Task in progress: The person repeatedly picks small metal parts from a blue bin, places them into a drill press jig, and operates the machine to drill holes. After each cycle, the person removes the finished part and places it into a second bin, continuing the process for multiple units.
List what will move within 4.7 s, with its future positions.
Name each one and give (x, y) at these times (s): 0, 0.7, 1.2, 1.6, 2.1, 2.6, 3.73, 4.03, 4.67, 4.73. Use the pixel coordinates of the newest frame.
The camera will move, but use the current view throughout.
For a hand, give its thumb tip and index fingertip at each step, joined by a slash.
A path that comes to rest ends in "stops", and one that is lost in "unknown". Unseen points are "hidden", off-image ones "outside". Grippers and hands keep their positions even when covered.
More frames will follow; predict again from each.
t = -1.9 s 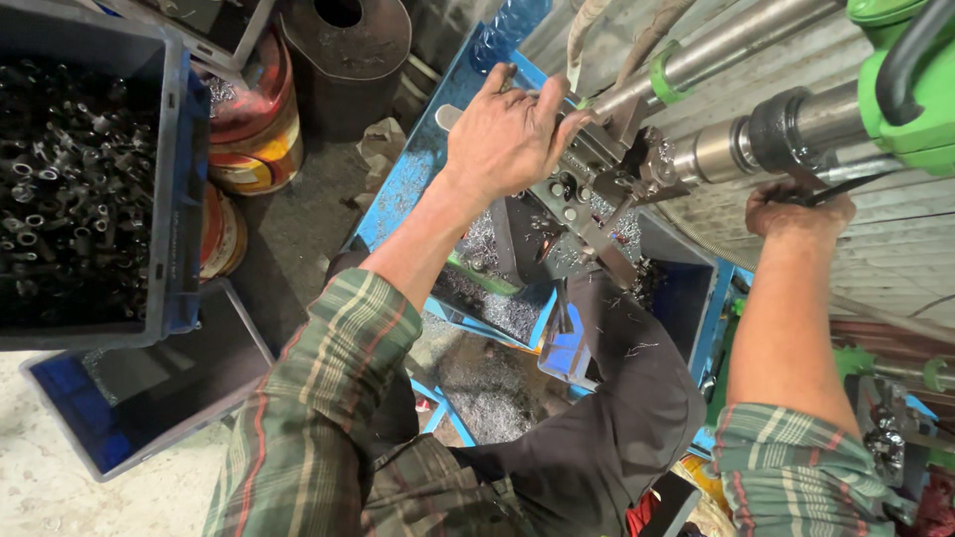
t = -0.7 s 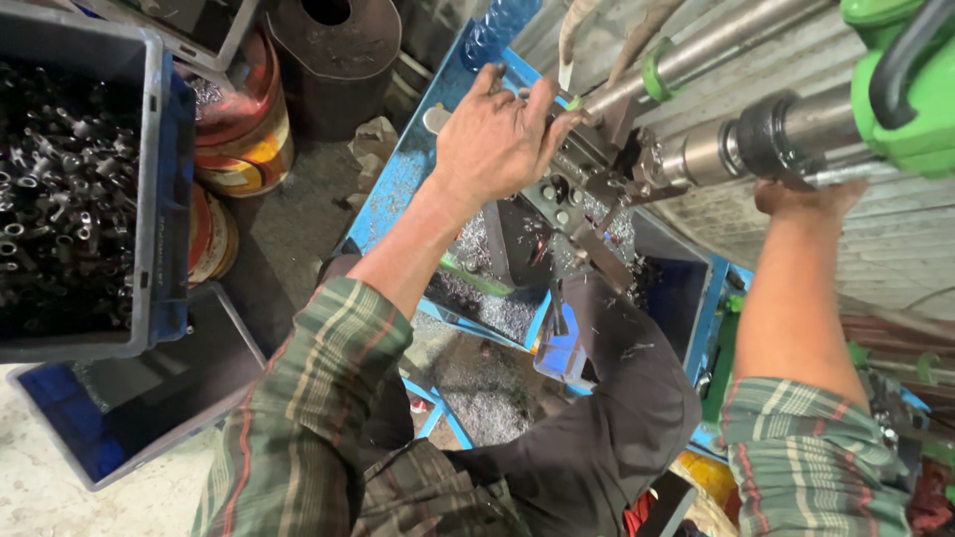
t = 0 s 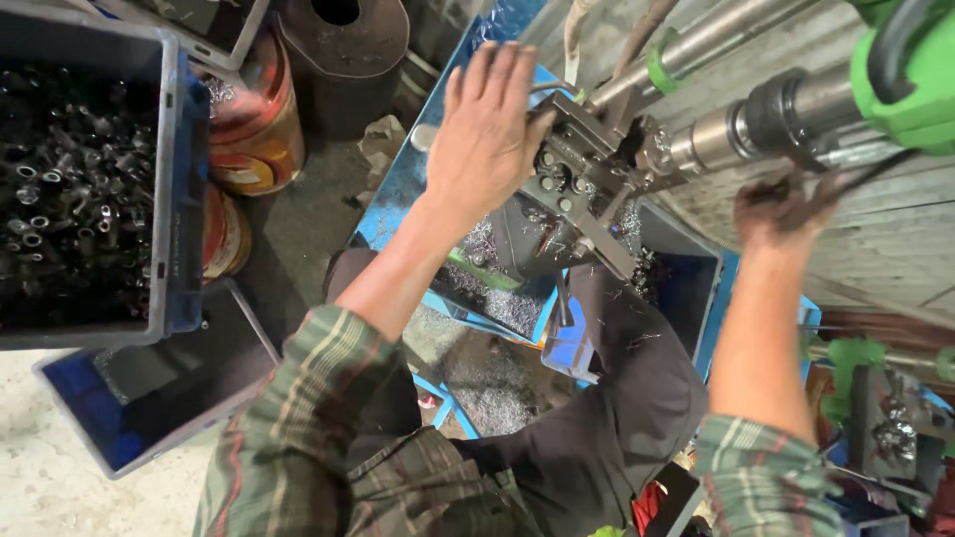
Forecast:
silver clamp lever: (475, 158) (463, 217) (463, 217) (463, 217) (465, 213) (450, 198) (477, 133) (484, 137) stops
black drill press feed handle: (862, 176) (851, 221) (851, 221) (851, 221) (851, 221) (851, 221) (851, 221) (854, 201) (859, 167) (861, 166)
small dark metal part: hidden hidden hidden (577, 211) (620, 224) (631, 209) hidden hidden hidden hidden
left hand: (550, 116)/(525, 49) (562, 187)/(597, 169) (355, 277)/(375, 281) (30, 246)/outside (541, 182)/(521, 129) (541, 171)/(517, 122) (565, 108)/(543, 74) (568, 99)/(541, 87) stops
right hand: (844, 176)/(795, 161) (666, 243)/(665, 244) (616, 251)/(621, 245) (547, 232)/(551, 207) (603, 221)/(623, 194) (610, 192)/(631, 178) unknown

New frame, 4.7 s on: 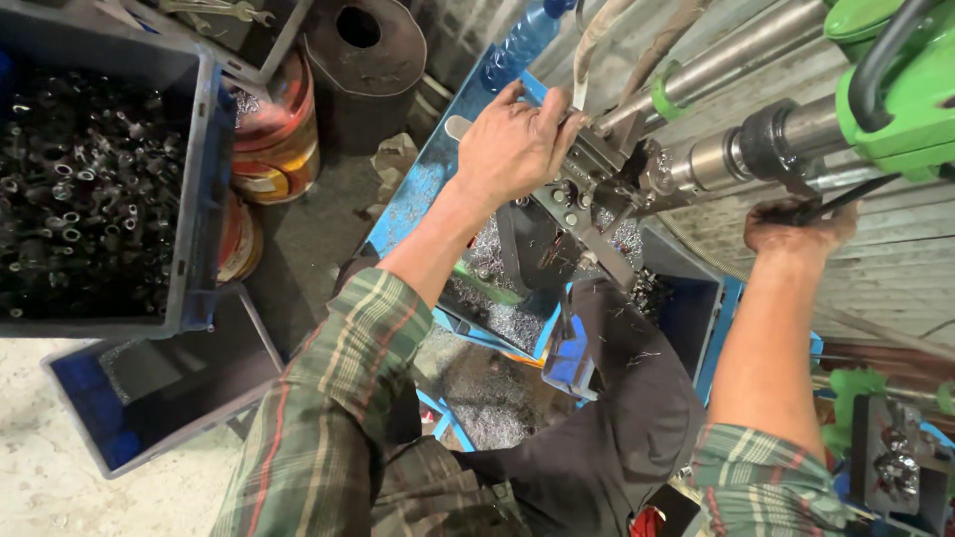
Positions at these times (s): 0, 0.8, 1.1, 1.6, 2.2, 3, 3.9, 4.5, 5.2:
silver clamp lever: (497, 157) (497, 159) (497, 158) (498, 160) (473, 229) (470, 228) (470, 228) (470, 228) (464, 219)
black drill press feed handle: (851, 195) (828, 200) (824, 198) (831, 218) (842, 249) stops
small dark metal part: hidden hidden hidden hidden hidden hidden (595, 291) (575, 326) (616, 205)
left hand: (579, 121)/(554, 111) (581, 122)/(555, 112) (581, 122)/(555, 112) (579, 125)/(556, 113) (451, 205)/(481, 211) (582, 199)/(604, 192) (432, 343)/(438, 320) (569, 336)/(585, 308) (515, 213)/(500, 160)
right hand: (865, 191)/(816, 183) (881, 173)/(835, 156) (875, 166)/(839, 144) (921, 114)/(871, 90) (688, 222)/(683, 232) (614, 212)/(627, 200) (608, 279)/(610, 268) (584, 338)/(584, 323) (621, 216)/(629, 206)

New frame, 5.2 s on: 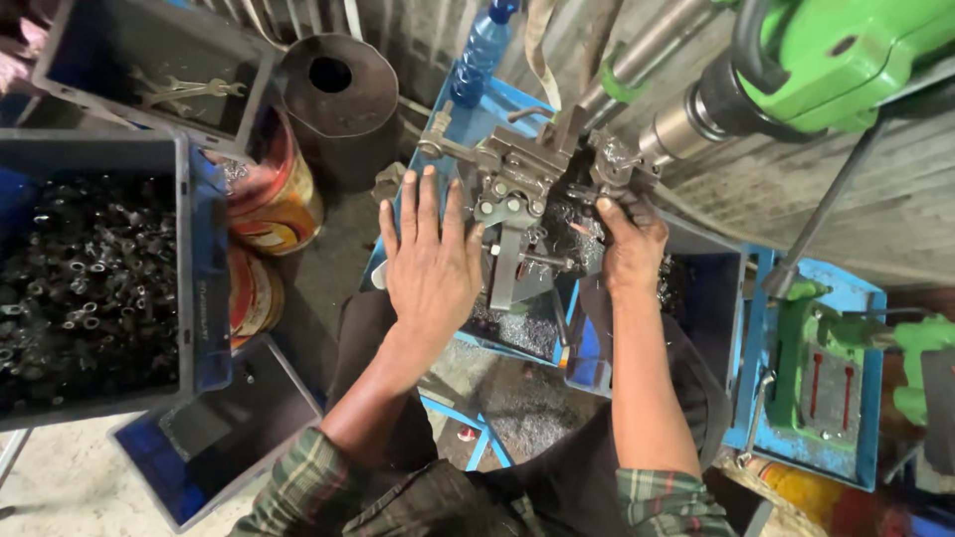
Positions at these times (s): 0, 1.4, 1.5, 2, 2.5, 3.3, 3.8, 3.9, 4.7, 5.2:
silver clamp lever: (433, 245) (444, 179) (449, 176) (450, 178) (450, 181) (448, 181) (446, 180) (447, 180) (437, 255) (433, 254)
black drill press feed handle: (825, 206) (880, 202) (884, 202) (845, 145) (834, 151) (810, 150) (812, 167) (813, 170) (818, 210) (818, 210)
small dark metal part: (594, 197) hidden hidden hidden hidden hidden hidden hidden hidden (579, 215)
left hand: (478, 230)/(451, 182) (513, 152)/(487, 125) (514, 153)/(488, 130) (520, 144)/(496, 124) (522, 144)/(496, 127) (522, 144)/(498, 126) (520, 144)/(497, 129) (520, 143)/(497, 126) (402, 242)/(456, 252) (539, 207)/(568, 203)

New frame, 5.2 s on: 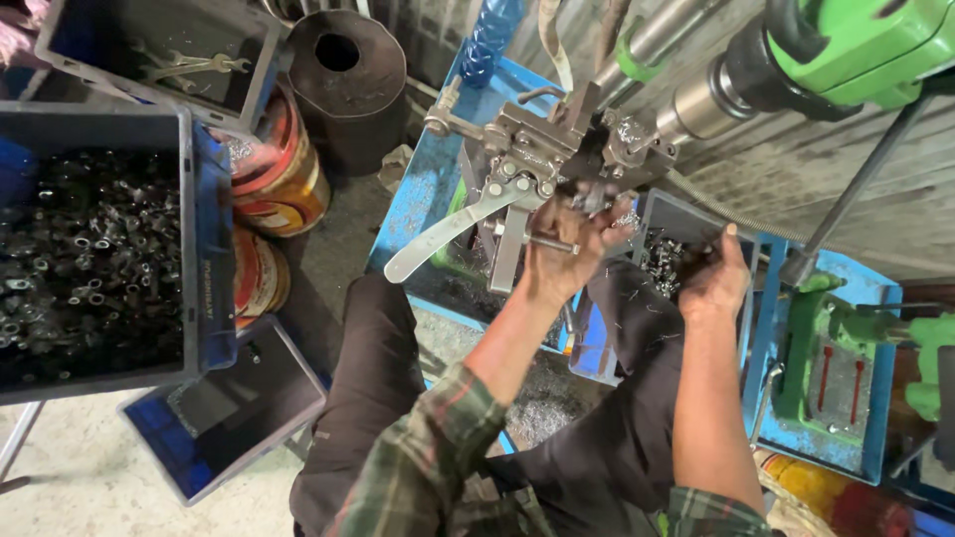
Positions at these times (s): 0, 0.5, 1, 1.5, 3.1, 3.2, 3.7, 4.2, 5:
silver clamp lever: (442, 234) (442, 234) (442, 234) (434, 221) (451, 156) stops
black drill press feed handle: (852, 191) (852, 191) (852, 191) (852, 191) hidden (896, 191) (850, 132) (860, 125) (836, 128)
left hand: (549, 188)/(579, 185) (150, 287)/(150, 297) (315, 247)/(303, 233) (517, 179)/(473, 129) (531, 121)/(498, 85) (533, 119)/(500, 84) (537, 114)/(503, 86) (541, 115)/(504, 90) (542, 115)/(504, 96)
right hand: (734, 225)/(716, 230) (585, 229)/(589, 219) (635, 213)/(628, 212) (584, 236)/(589, 211) unknown

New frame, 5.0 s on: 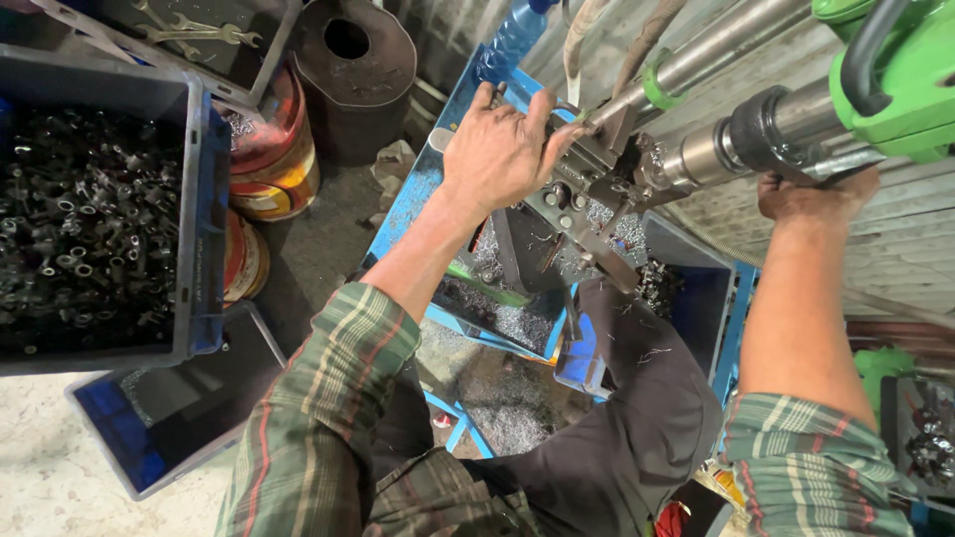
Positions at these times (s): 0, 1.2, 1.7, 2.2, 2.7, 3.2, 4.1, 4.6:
silver clamp lever: (488, 163) (478, 235) (473, 232) (473, 232) (473, 232) (478, 217) (459, 221) (461, 220)
black drill press feed handle: (833, 176) (857, 234) stops
small dark metal part: hidden hidden hidden hidden hidden hidden (629, 239) (603, 207)
left hand: (575, 132)/(539, 109) (465, 186)/(496, 206) (569, 203)/(600, 197) (179, 267)/(152, 280) (222, 236)/(201, 229) (511, 155)/(484, 104) (521, 165)/(495, 118) (523, 168)/(499, 121)
right hand: (870, 141)/(836, 118) (757, 222)/(717, 226) (705, 247)/(688, 250) (550, 252)/(553, 236) (502, 222)/(513, 214) (567, 263)/(587, 212) (607, 230)/(617, 224) (592, 202)/(612, 203)

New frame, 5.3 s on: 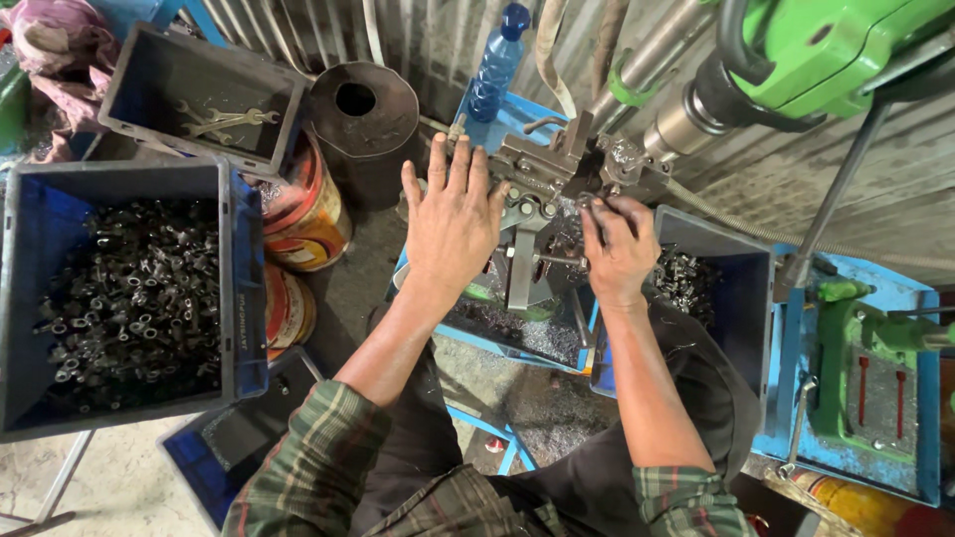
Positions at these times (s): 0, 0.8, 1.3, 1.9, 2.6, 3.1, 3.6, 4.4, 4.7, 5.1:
silver clamp lever: (449, 245) (446, 205) (462, 185) (467, 186) (471, 188) (472, 188) (472, 188) (472, 190) (458, 241) (463, 259)
black drill press feed handle: (833, 197) (833, 197) outside (855, 140) (870, 136) (861, 140) (853, 140) (860, 165) (863, 177) (867, 190)
left hand: (505, 188)/(476, 151) (513, 168)/(487, 145) (528, 150)/(502, 112) (537, 148)/(509, 116) (542, 146)/(511, 127) (542, 145)/(511, 134) (541, 143)/(511, 132) (539, 147)/(514, 119) (492, 197)/(436, 160) (468, 266)/(521, 261)
right hand: (585, 211)/(597, 209) (863, 238)/(894, 227) outside/(954, 282) (839, 138)/(808, 144) (868, 117)/(823, 121) (876, 113)/(837, 105) (881, 98)/(838, 91) (906, 40)/(851, 24) (845, 190)/(787, 184) (663, 257)/(669, 245)

